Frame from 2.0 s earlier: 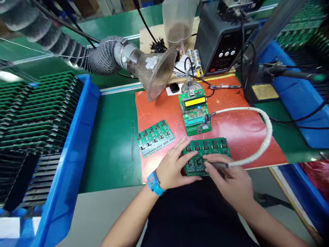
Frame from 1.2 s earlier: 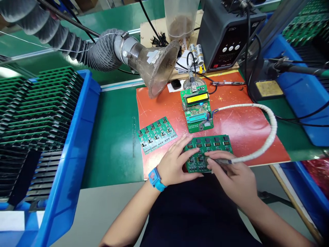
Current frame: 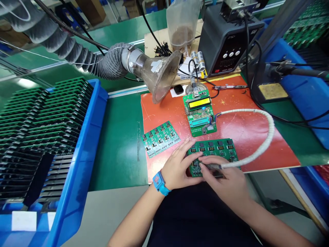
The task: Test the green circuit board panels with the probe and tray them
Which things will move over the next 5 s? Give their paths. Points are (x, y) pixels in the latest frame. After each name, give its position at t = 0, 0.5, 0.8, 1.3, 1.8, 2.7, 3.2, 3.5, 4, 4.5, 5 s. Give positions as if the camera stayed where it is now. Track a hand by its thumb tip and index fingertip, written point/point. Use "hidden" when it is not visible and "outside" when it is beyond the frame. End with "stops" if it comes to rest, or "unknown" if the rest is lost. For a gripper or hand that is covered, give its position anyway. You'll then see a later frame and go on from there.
test probe with white wrapped cable: (215, 167) (216, 166) (216, 166) (216, 166) (216, 166) (216, 166) (222, 166) (266, 161) (259, 158) (255, 159) (255, 160)
green circuit board panel: (212, 157) (212, 157) (212, 157) (212, 157) (212, 157) (212, 157) (215, 157) (197, 149) (161, 139) stops
left hand: (204, 177)/(204, 153) (205, 178)/(204, 153) (205, 178)/(204, 153) (204, 178)/(203, 153) (204, 178)/(203, 153) (205, 176)/(201, 143) (209, 179)/(207, 143) (190, 172)/(183, 137) (163, 156)/(152, 131) (197, 177)/(198, 153) (198, 178)/(198, 153)
right hand: (204, 163)/(202, 163) (205, 165)/(203, 163) (205, 164)/(203, 164) (206, 164)/(203, 163) (204, 164)/(203, 163) (205, 164)/(203, 163) (207, 167)/(205, 162) (247, 160)/(245, 155) (245, 158)/(242, 154) (241, 159)/(238, 155) (240, 159)/(239, 157)

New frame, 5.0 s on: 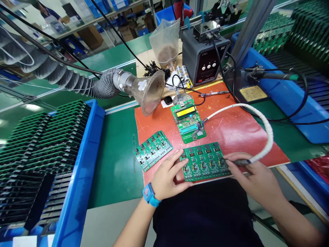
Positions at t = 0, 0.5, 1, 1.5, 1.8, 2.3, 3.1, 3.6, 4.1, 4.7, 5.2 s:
test probe with white wrapped cable: (242, 162) (243, 161) (243, 160) (243, 161) (243, 161) (243, 161) (245, 160) (237, 162) (232, 164) stops
left hand: (192, 185)/(189, 160) (192, 186)/(188, 166) stops
right hand: (229, 162)/(228, 160) (229, 163)/(228, 159) (228, 162)/(228, 159) (228, 162)/(228, 159) (229, 162)/(228, 159) (228, 162)/(228, 158) (231, 162)/(230, 158) (223, 164)/(222, 160) (220, 164)/(219, 161) stops

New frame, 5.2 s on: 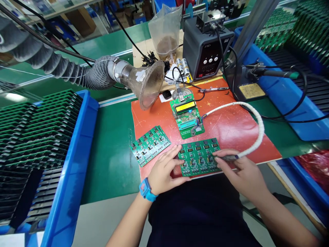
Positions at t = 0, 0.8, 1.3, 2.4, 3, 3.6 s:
test probe with white wrapped cable: (230, 158) (230, 158) (230, 158) (227, 159) (219, 160) (221, 160)
right hand: (218, 158)/(217, 156) (218, 159)/(217, 156) (218, 159)/(217, 156) (214, 161)/(212, 158) (208, 160)/(207, 158) (209, 160)/(208, 157)

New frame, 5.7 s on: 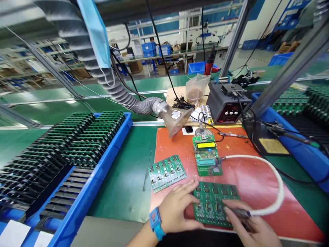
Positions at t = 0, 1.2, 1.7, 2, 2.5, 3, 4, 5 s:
test probe with white wrapped cable: hidden (245, 215) (232, 212) (227, 211) (225, 209) (226, 209) (228, 211) (228, 211)
left hand: (204, 237)/(199, 203) (204, 232)/(200, 203) (204, 232)/(199, 203) (200, 223)/(206, 199) (195, 211)/(205, 200) (196, 215)/(204, 199) (203, 230)/(197, 204) (204, 234)/(198, 203)

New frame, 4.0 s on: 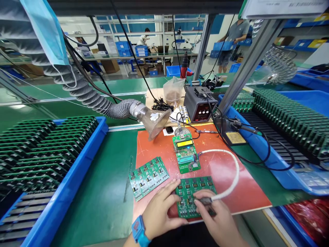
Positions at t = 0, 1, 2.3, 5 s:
test probe with white wrapped cable: (206, 201) (206, 200) (210, 200) (196, 201)
left hand: (186, 225)/(180, 202) (188, 229)/(181, 201) (189, 227)/(182, 201) outside
right hand: (197, 200)/(195, 198) (197, 202)/(195, 198) (199, 201)/(198, 200) (188, 201)/(186, 199)

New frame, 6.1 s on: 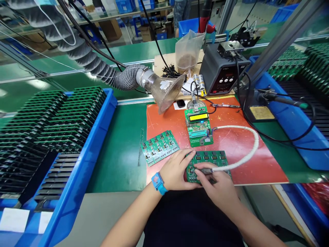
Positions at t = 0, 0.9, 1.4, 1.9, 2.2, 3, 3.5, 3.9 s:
test probe with white wrapped cable: (207, 171) (205, 171) (207, 171) (208, 172) (213, 172) (247, 170) (242, 171) (245, 171)
green circuit board panel: (208, 167) (208, 167) (208, 167) (208, 167) (207, 167) (163, 149) stops
left hand: (201, 186)/(198, 152) (200, 188)/(197, 153) (203, 193)/(197, 152) (203, 189)/(197, 153) (205, 188)/(199, 153) (174, 173)/(170, 147) (195, 186)/(196, 163) (195, 190)/(193, 168)
right hand: (198, 170)/(196, 168) (197, 172)/(195, 168) (197, 172)/(196, 168) (198, 170)/(197, 168) (200, 171)/(199, 169) (234, 168)/(232, 165) (230, 169)/(229, 166) (231, 171)/(230, 168)

